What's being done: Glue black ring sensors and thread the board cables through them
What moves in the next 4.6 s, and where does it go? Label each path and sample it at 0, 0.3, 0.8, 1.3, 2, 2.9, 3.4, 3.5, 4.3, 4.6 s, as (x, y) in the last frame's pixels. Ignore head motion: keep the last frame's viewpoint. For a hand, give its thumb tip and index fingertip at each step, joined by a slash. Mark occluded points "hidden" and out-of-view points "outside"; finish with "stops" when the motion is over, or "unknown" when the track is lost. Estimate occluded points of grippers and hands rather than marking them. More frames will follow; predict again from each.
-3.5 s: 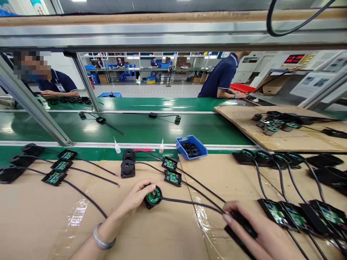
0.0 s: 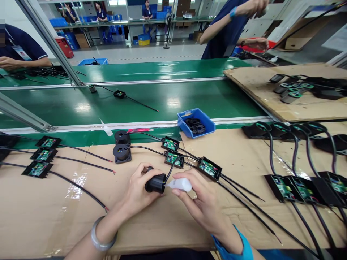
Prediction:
left hand: (161, 189)/(163, 173) (161, 189)/(162, 173) (161, 189)/(162, 172) (161, 189)/(162, 172) (161, 188)/(162, 172) (161, 187)/(162, 172) (161, 187)/(162, 172) (161, 188)/(162, 172) (171, 199)/(158, 180) (170, 200)/(157, 180)

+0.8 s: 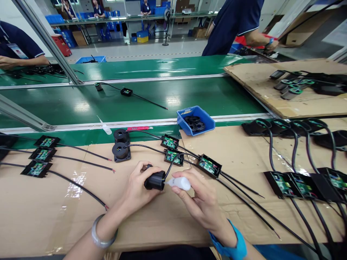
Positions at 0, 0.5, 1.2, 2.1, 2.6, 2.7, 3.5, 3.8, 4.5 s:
left hand: (161, 187)/(161, 170) (161, 187)/(161, 170) (161, 186)/(161, 170) (161, 185)/(161, 170) (161, 185)/(161, 170) (161, 186)/(161, 170) (171, 197)/(158, 178) stops

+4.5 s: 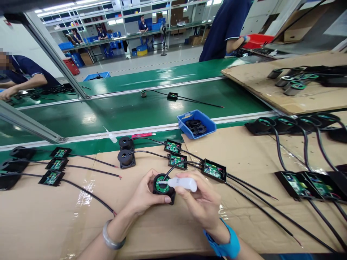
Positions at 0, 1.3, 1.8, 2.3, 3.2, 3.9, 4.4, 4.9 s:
black round sensor with cabled circuit box: (163, 186) (152, 181) (153, 184) (152, 185) (154, 178) stops
small white glue bottle: (183, 184) (165, 130) stops
black plastic ring cap: hidden hidden (195, 126) (147, 181) (152, 179) (154, 178) (154, 177) (153, 180)
left hand: (173, 201)/(161, 182) (154, 191)/(157, 172) (152, 181)/(147, 158) (150, 182)/(153, 169) (153, 186)/(156, 182) (153, 185)/(159, 183) (156, 184)/(160, 185) (149, 200)/(155, 197)
right hand: (178, 185)/(178, 177) (172, 126)/(173, 121) (191, 124)/(189, 125) (158, 178)/(154, 169) (165, 180)/(168, 181) (165, 179)/(167, 180) (166, 180)/(167, 179) (168, 188)/(158, 189)

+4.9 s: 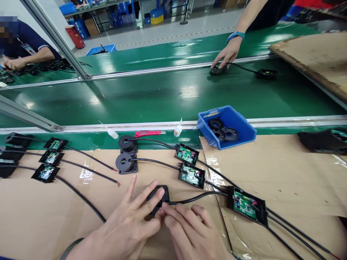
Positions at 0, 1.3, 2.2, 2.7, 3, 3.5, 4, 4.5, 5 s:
black round sensor with cabled circuit box: (158, 200) (158, 203) (166, 202) (164, 202) (164, 203) (161, 204) (162, 204) (159, 203) (158, 205)
black plastic ring cap: (156, 200) (156, 201) (166, 204) (164, 204) (164, 205) (161, 207) (162, 205) (159, 204) (157, 206)
left hand: (149, 225)/(157, 220) (157, 210)/(163, 208) (167, 194)/(174, 178) (164, 193)/(171, 183) (164, 192)/(171, 183) (162, 197)/(172, 187) (163, 189)/(172, 183) (158, 184)/(168, 183) (167, 192)/(167, 200)
right hand: (176, 225)/(162, 218) (160, 198)/(160, 195) (174, 203)/(164, 180) (169, 200)/(159, 183) (168, 200)/(157, 187) (166, 207)/(154, 192) (165, 203)/(155, 189) (165, 202)/(154, 192) (161, 206)/(153, 204)

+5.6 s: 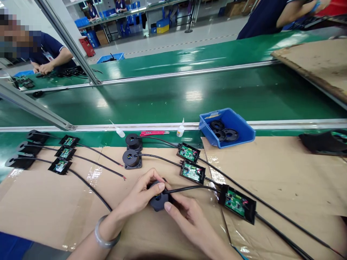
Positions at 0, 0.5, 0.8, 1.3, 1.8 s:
left hand: (166, 183)/(162, 185) (165, 186)/(162, 187) (165, 184)/(161, 188) (158, 177)/(168, 183) (167, 192)/(167, 184)
right hand: (164, 202)/(157, 201) (164, 205)/(156, 193) (163, 201)/(159, 205) (167, 198)/(159, 192) (163, 203)/(158, 191)

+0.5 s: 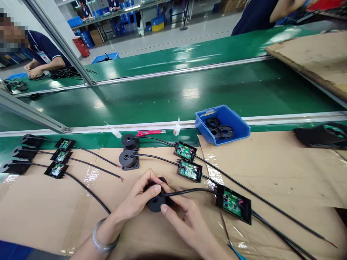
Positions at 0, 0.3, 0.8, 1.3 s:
left hand: (161, 186)/(159, 187) (161, 184)/(158, 188) (154, 178)/(164, 183) (164, 192)/(164, 184)
right hand: (161, 205)/(153, 193) (160, 201)/(156, 205) (163, 198)/(156, 192) (161, 203)/(156, 191)

